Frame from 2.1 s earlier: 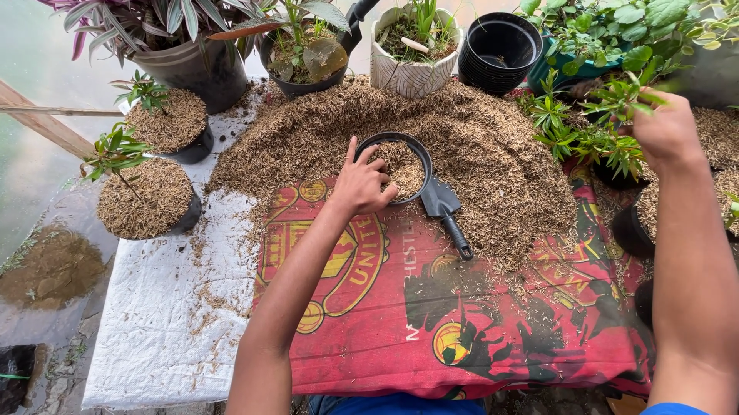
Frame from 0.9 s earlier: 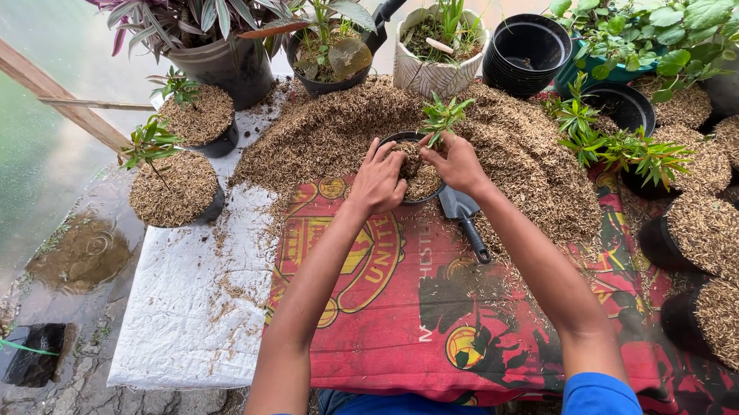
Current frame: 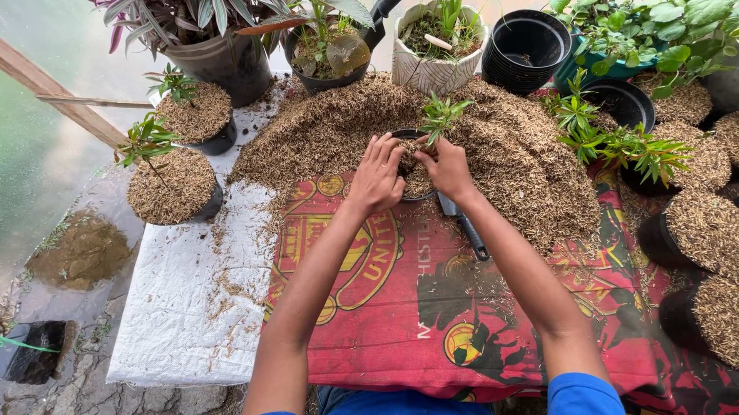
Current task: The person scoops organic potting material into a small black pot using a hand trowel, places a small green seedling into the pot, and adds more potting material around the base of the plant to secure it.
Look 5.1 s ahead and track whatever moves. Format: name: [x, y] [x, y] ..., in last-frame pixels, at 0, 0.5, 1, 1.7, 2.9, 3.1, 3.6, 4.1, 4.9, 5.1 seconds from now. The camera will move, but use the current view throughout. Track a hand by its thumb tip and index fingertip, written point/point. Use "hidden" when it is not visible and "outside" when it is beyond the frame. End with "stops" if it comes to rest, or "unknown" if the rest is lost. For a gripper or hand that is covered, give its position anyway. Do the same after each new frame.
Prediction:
small green seedling: [440, 119] [425, 119] [428, 120] [427, 120] [427, 121] [423, 123] [423, 119] [427, 120] [415, 124] [414, 124]
left hand: [399, 180]/[405, 151] [397, 180]/[406, 155] [400, 181]/[408, 163] [396, 181]/[403, 160] [401, 182]/[405, 168] [398, 183]/[410, 161] [406, 170]/[404, 153] [410, 156]/[409, 150] stops
right hand: [414, 155]/[415, 144] [408, 156]/[416, 151] [410, 157]/[418, 154] [409, 156]/[417, 155] [410, 158]/[417, 156] [412, 158]/[416, 155] [409, 156]/[413, 154] [408, 158]/[418, 150] [457, 238]/[473, 228] [460, 236]/[469, 228]

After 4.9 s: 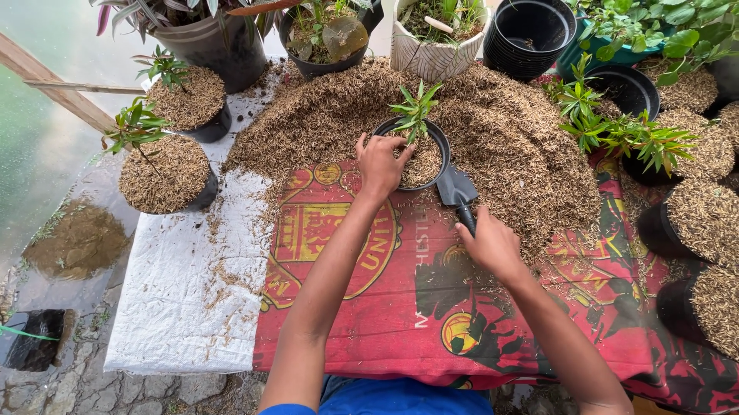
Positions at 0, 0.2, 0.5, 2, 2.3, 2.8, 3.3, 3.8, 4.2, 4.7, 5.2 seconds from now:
dark hand trowel: [460, 196] [459, 196] [473, 237] [473, 160] [464, 146] [460, 163] [462, 151] [455, 146] [463, 153] [461, 152] [457, 151]
right hand: [457, 229]/[473, 219] [460, 228]/[469, 219] [492, 274]/[492, 259] [486, 187]/[494, 171] [480, 172]/[484, 155] [480, 179]/[480, 164] [487, 166]/[486, 148] [476, 165]/[474, 150] [480, 165]/[480, 156] [482, 160]/[481, 148] [483, 160]/[480, 146]

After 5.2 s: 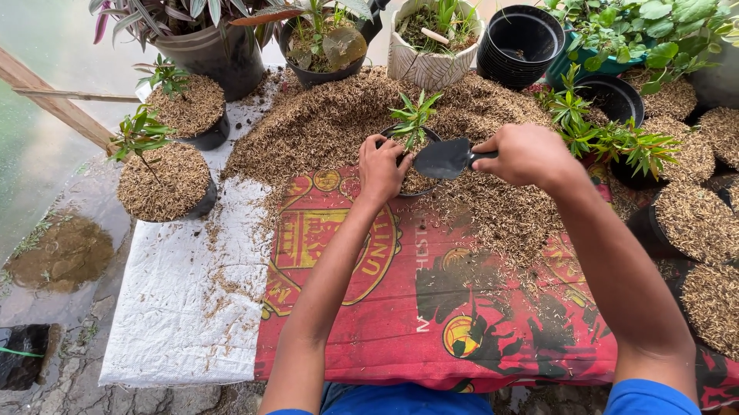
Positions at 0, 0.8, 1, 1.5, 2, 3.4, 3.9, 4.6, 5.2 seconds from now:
small green seedling: [413, 119] [414, 120] [413, 120] [411, 122] [415, 122] [430, 112] [418, 110] stops
dark hand trowel: [451, 158] [466, 170] [457, 169] [459, 172] [449, 167] [461, 166] [487, 244] [465, 198] [467, 185]
left hand: [409, 157]/[405, 155] [409, 157]/[403, 158] [408, 156]/[403, 158] [407, 157]/[403, 158] [407, 156]/[402, 156] [400, 146]/[402, 145] [376, 151]/[392, 136] [373, 163]/[367, 136] [370, 159]/[364, 136]
right hand: [476, 167]/[474, 154] [487, 170]/[488, 166] [472, 171]/[470, 166] [482, 172]/[480, 169] [468, 176]/[466, 167] [486, 181]/[482, 167] [522, 272]/[515, 260] [476, 219]/[480, 207] [474, 204]/[478, 191]

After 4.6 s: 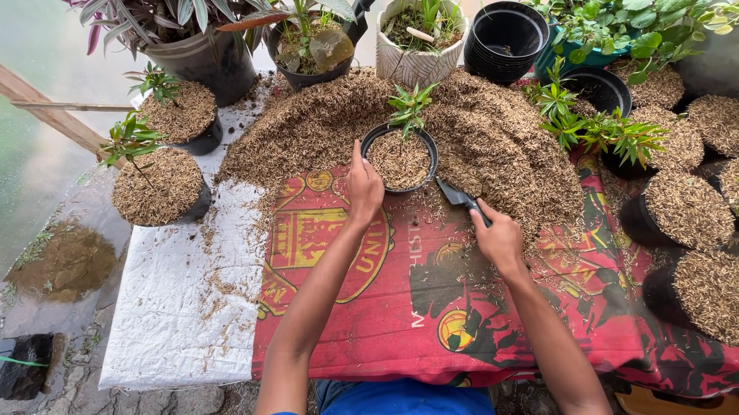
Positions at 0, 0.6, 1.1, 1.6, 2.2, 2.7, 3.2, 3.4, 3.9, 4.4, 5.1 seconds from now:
dark hand trowel: [461, 198] [462, 185] [456, 160] [453, 153] [445, 153] [432, 161] [445, 167] [450, 168] [454, 174] [427, 176] [439, 178]
right hand: [472, 219]/[476, 207] [470, 204]/[474, 191] [469, 184]/[472, 166] [470, 183]/[471, 164] [471, 177]/[464, 161] [453, 189]/[447, 174] [464, 183]/[460, 171] [474, 181]/[469, 170] [478, 181]/[473, 170] [452, 189]/[448, 180] [456, 179]/[453, 179]

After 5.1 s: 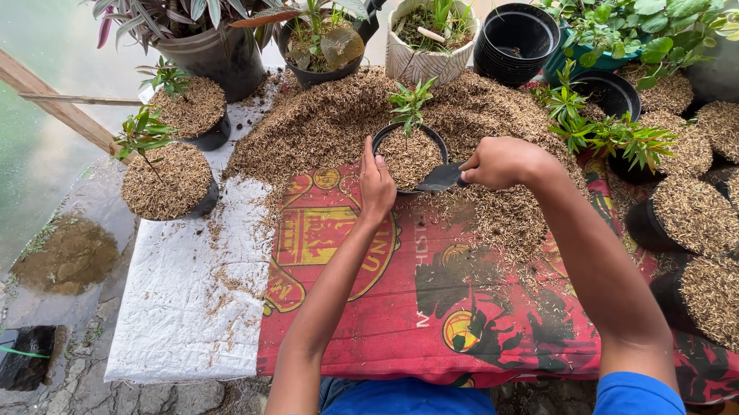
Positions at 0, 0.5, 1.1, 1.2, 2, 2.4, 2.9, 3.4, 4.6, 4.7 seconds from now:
dark hand trowel: [446, 178] [455, 165] [454, 172] [439, 178] [428, 177] [428, 172] [446, 173] [442, 147] [490, 198] [474, 228]
left hand: [377, 158]/[368, 136] [379, 158]/[370, 137] [379, 158]/[370, 136] [378, 156]/[370, 135] [370, 163]/[367, 133] [371, 161]/[367, 132] [393, 162]/[388, 144] [406, 166]/[401, 150] [409, 173]/[398, 150] [415, 186]/[406, 164]
right hand: [463, 179]/[459, 179] [468, 169]/[476, 163] [473, 165]/[471, 171] [458, 175]/[456, 180] [447, 175]/[445, 175] [449, 172]/[446, 169] [472, 183]/[469, 176] [468, 164]/[462, 150] [507, 232]/[509, 216] [498, 259]/[496, 244]

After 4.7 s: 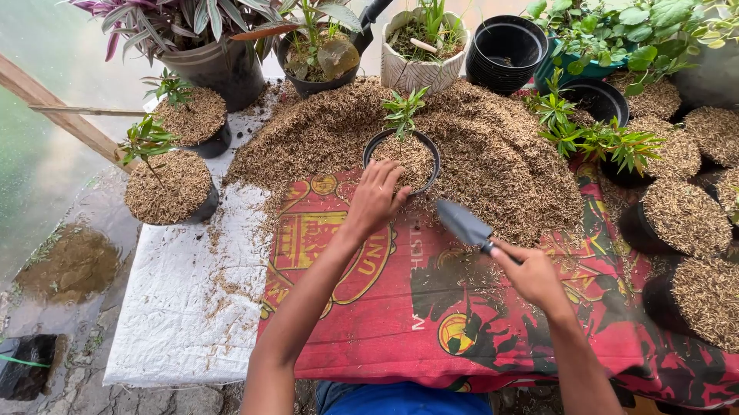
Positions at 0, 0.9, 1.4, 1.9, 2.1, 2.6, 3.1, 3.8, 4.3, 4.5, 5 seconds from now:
dark hand trowel: [471, 229] [456, 195] [461, 190] [454, 164] [444, 155] [442, 163] [432, 168] [439, 164] [436, 168] [450, 174] [452, 184]
left hand: [412, 189]/[404, 168] [400, 203]/[400, 199] [389, 200]/[388, 196] [390, 200]/[390, 196] [391, 200]/[390, 196] [392, 201]/[391, 197] [393, 201]/[392, 198] [393, 201]/[392, 198] [394, 200]/[393, 197] [394, 199]/[396, 189] [406, 190]/[404, 175]
right hand: [495, 259]/[493, 246] [464, 214]/[466, 202] [472, 212]/[474, 199] [467, 191]/[470, 174] [453, 185]/[455, 169] [461, 194]/[459, 174] [462, 203]/[447, 177] [463, 196]/[454, 175] [459, 198]/[452, 181] [474, 202]/[467, 185] [473, 203]/[467, 190]

